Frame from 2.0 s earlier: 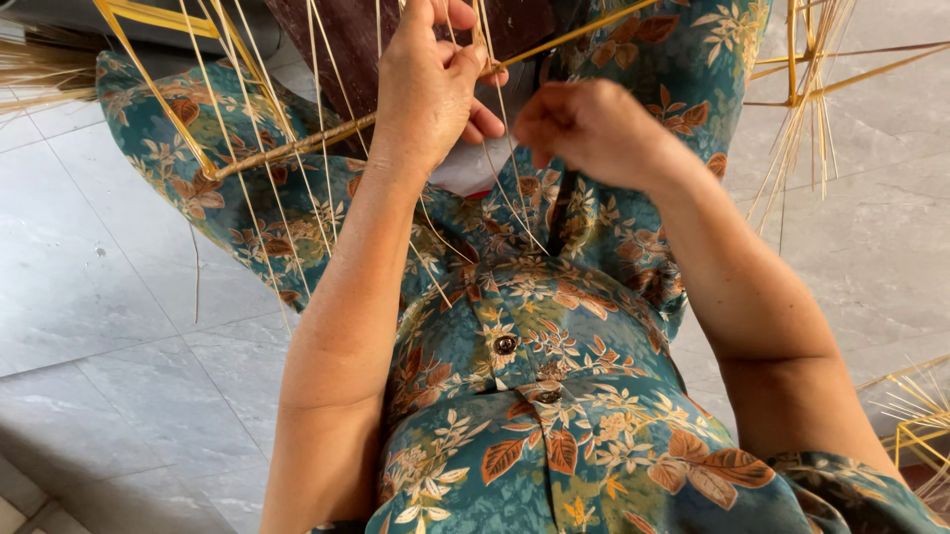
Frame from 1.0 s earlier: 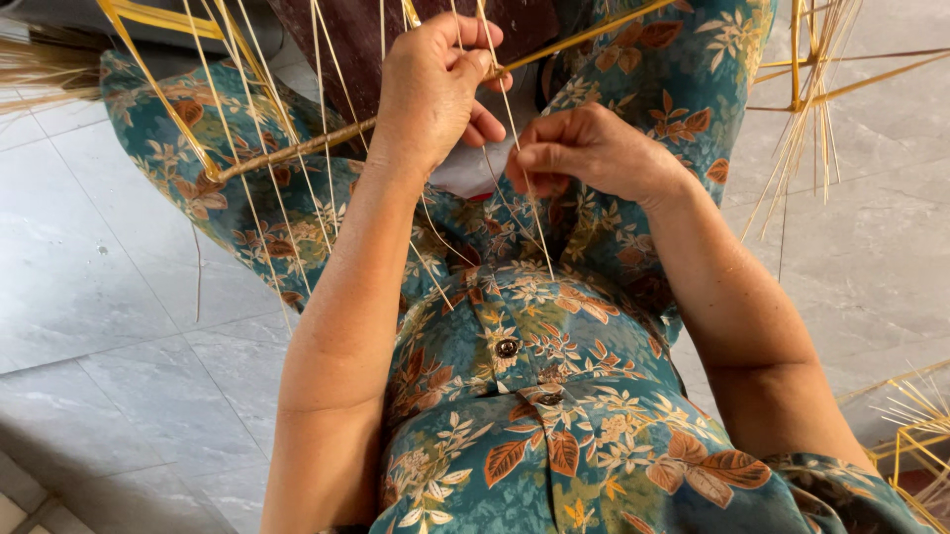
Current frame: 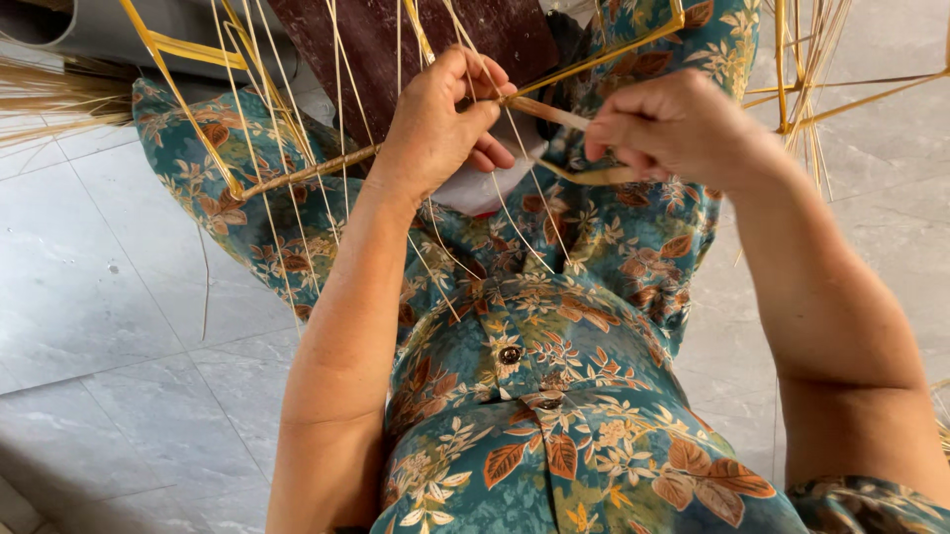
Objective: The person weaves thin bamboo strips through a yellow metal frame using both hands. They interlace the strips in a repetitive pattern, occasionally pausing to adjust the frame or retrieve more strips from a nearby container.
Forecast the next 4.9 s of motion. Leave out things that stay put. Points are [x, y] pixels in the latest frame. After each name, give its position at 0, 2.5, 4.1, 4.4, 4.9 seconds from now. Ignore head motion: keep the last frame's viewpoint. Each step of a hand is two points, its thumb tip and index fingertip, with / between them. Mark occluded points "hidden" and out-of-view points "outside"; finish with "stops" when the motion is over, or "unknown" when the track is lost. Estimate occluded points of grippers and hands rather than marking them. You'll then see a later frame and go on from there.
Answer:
yellow metal frame with bamboo ribs: [364, 52] [385, 17] [386, 24] [385, 37] [387, 48]
flat tan binding strip: [594, 133] outside outside [533, 11] [522, 23]
thin bamboo strip: [520, 141] [523, 174] [526, 183] [528, 184] [528, 174]
thin bamboo strip: hidden hidden [857, 88] [745, 98] [547, 117]
left hand: [496, 94]/[498, 79] [527, 76]/[526, 91] [523, 78]/[522, 77] [526, 67]/[526, 71] [520, 63]/[524, 63]

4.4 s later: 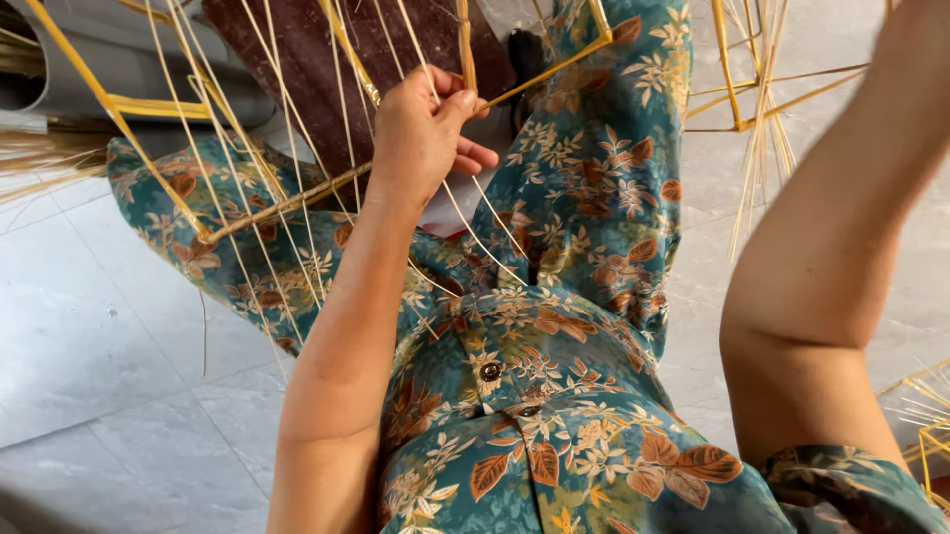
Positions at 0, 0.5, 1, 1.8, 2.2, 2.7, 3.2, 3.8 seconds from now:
yellow metal frame with bamboo ribs: [330, 74] [333, 83] [334, 95] [334, 109] [336, 93] [339, 82] stops
flat tan binding strip: [465, 37] [457, 48] [460, 64] [458, 80] [451, 62] [420, 49] [588, 149] [479, 36]
thin bamboo strip: [681, 96] [493, 132] [496, 152] [499, 175] [496, 166] [489, 156] [499, 152] [499, 161]
left hand: [465, 88]/[468, 91] [460, 85]/[465, 85] [461, 85]/[461, 78] [455, 91]/[438, 72] [458, 88]/[459, 63] [462, 81]/[476, 90] [467, 98]/[460, 78] [476, 86]/[470, 87]

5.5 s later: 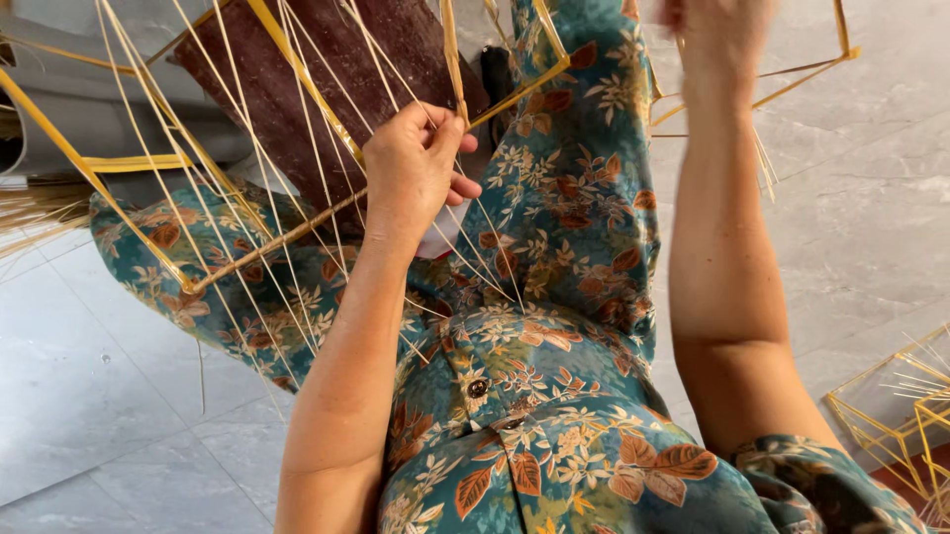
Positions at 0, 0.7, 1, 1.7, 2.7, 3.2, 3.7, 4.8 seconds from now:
yellow metal frame with bamboo ribs: [304, 101] [293, 89] [290, 90] [298, 106] [316, 121] [317, 145] [321, 139] [317, 114]
flat tan binding strip: [451, 52] [445, 41] [445, 42] [444, 65] [442, 70] [448, 85] [455, 100] [422, 63]
thin bamboo strip: hidden [729, 85] [731, 81] hidden [485, 153] [492, 173] [493, 173] [488, 166]
left hand: [458, 118]/[463, 127] [451, 122]/[455, 130] [450, 120]/[456, 126] [445, 116]/[453, 115] [452, 109]/[456, 104] [447, 110]/[453, 95] [449, 109]/[441, 99] [448, 115]/[440, 80]
right hand: outside [736, 40]/[740, 35] [746, 35]/[743, 30] [833, 51]/[826, 35] unknown

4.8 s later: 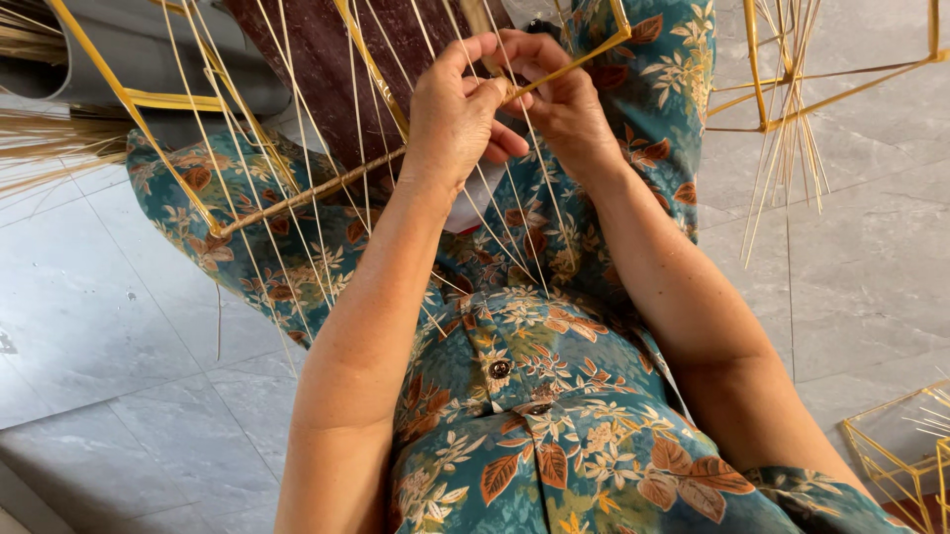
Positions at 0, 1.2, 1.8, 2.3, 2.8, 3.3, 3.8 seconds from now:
flat tan binding strip: [478, 21] [595, 38] [516, 30] [504, 68] [648, 109] [594, 12] [539, 14]
thin bamboo strip: [514, 185] [517, 194] [510, 206] [507, 204] [507, 186] [507, 201] [506, 226]
thin bamboo strip: [534, 141] [545, 153] [539, 161] [538, 163] [535, 144] [544, 165] [543, 188]
left hand: [499, 80]/[493, 42] [532, 83]/[519, 79] [518, 68]/[519, 86] [513, 69]/[518, 96] [484, 68]/[493, 55] [514, 75]/[508, 46] [533, 67]/[537, 84]
right hand: [502, 99]/[504, 63] [619, 17]/[580, 54] [566, 111]/[558, 48] [539, 107]/[554, 89] [635, 75]/[623, 105] outside unknown

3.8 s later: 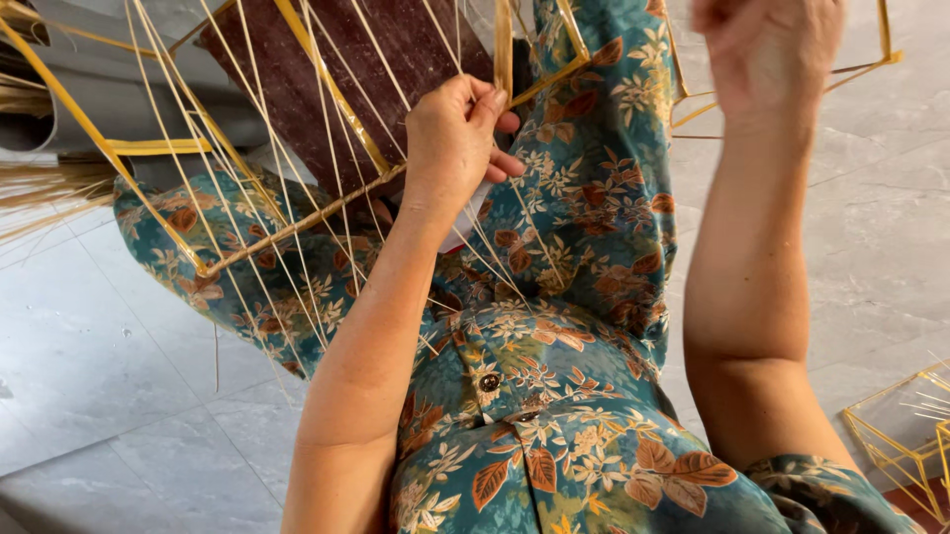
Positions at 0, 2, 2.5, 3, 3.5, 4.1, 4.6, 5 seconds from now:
yellow metal frame with bamboo ribs: [334, 86] [330, 90] [336, 95] [341, 112] [344, 115] [348, 109] [345, 104] [342, 103]
flat tan binding strip: [503, 42] [495, 45] [496, 50] [498, 72] [497, 75] [499, 69] stops
thin bamboo strip: [488, 242] [488, 213] stops
thin bamboo strip: hidden hidden [521, 131] [528, 155] [542, 154] [545, 165] [536, 165] [529, 159]
left hand: [501, 90]/[507, 106] [490, 85]/[492, 87] [489, 85]/[491, 70] [489, 89]/[478, 69] [487, 85]/[474, 72] [495, 85]/[485, 73] [495, 88]/[491, 73] [491, 94]/[481, 60]

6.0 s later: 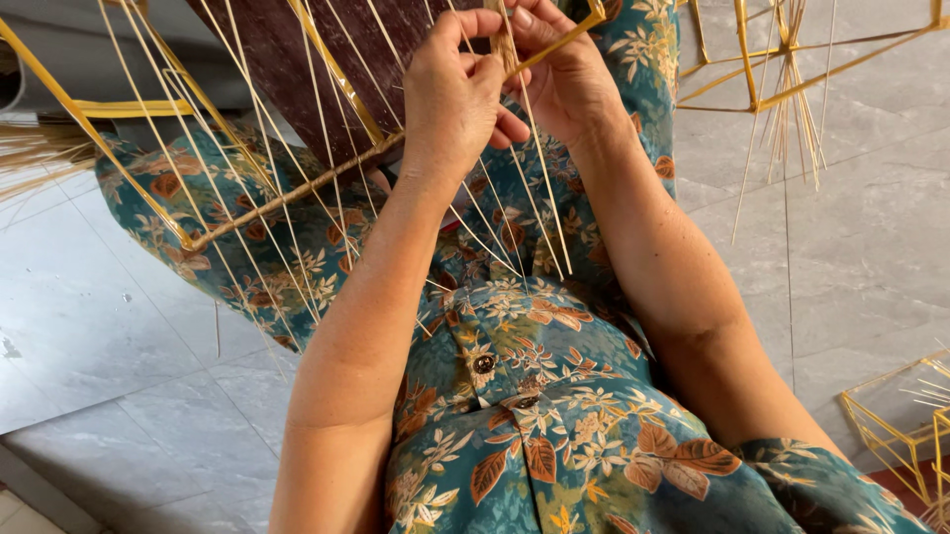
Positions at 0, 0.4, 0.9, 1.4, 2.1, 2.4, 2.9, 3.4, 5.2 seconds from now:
yellow metal frame with bamboo ribs: [334, 68] [324, 52] [327, 51] [329, 53] [323, 48] [321, 50] [322, 45] [319, 40] [306, 33]
flat tan binding strip: [500, 30] [489, 3] [517, 58] [568, 71] [582, 18] outside [552, 68] [677, 37] outside
thin bamboo strip: [479, 215] [478, 207] [479, 206] [483, 207] [486, 215] [488, 222] [482, 205] [494, 225] [488, 191]
thin bamboo strip: [494, 197] [493, 191] [493, 187] [498, 188] [503, 191] [502, 190] [497, 176] [507, 196] [501, 180]
thin bamboo strip: [524, 181] [513, 183] [514, 182] [514, 183] [514, 186] [513, 189] [505, 187] [513, 209] [509, 209]
thin bamboo strip: [536, 136] [533, 127] [533, 119] [545, 126] [542, 104] [544, 118] [540, 110] [549, 119] [529, 138]
left hand: [497, 50]/[497, 25] [498, 53]/[507, 33] [504, 44]/[511, 39] [509, 37]/[517, 46] [532, 53]/[512, 55] [527, 47]/[512, 48] [515, 42]/[529, 57] [509, 66]/[494, 20] [520, 23]/[518, 38]
right hand: [525, 14]/[506, 1] [527, 9]/outside [504, 59]/[495, 44] [585, 72]/[583, 86] outside/[597, 7] [586, 35]/[573, 61] [562, 81]/[559, 89] outside/[605, 8] unknown

